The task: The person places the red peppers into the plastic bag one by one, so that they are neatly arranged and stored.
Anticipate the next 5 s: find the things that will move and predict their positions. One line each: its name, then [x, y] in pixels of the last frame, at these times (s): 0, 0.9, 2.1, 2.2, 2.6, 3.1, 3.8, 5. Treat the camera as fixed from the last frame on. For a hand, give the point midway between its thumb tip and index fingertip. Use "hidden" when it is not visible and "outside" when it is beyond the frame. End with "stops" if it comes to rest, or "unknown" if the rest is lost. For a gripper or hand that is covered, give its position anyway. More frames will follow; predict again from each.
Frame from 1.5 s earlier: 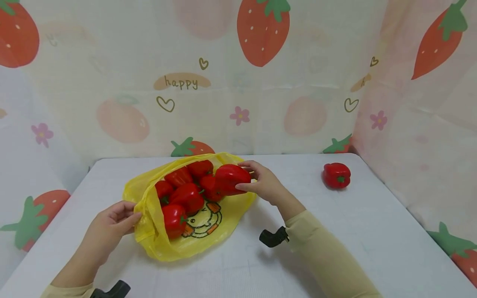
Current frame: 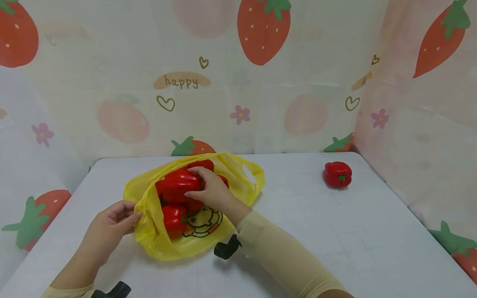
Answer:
right hand: [187, 179] [185, 179] [222, 163] [227, 161] [252, 155] [279, 154] [311, 152] [339, 162]

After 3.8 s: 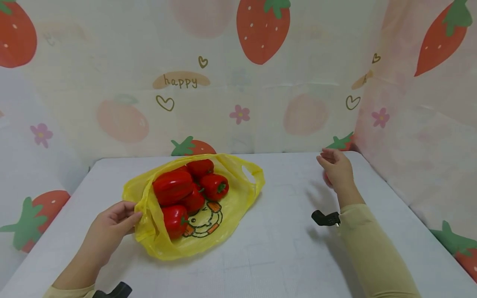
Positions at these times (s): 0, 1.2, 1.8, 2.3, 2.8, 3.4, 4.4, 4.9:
red bell pepper: [338, 174] [338, 174] [337, 173] hidden hidden [328, 174] [322, 174] [318, 169]
right hand: [311, 152] [340, 161] [336, 164] unknown

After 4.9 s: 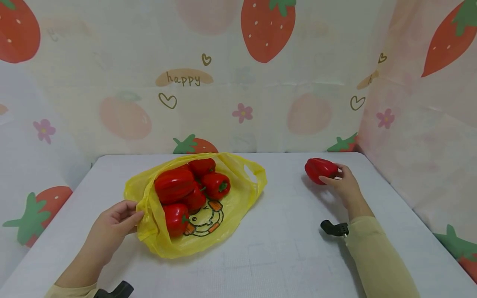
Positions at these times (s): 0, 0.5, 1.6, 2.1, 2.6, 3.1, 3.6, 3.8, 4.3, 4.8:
red bell pepper: [321, 171] [306, 167] [261, 173] [243, 176] [222, 176] [212, 172] [205, 171] [204, 170] [202, 170] hidden
right hand: [318, 168] [304, 163] [263, 170] [246, 172] [228, 170] [218, 166] [209, 165] stops

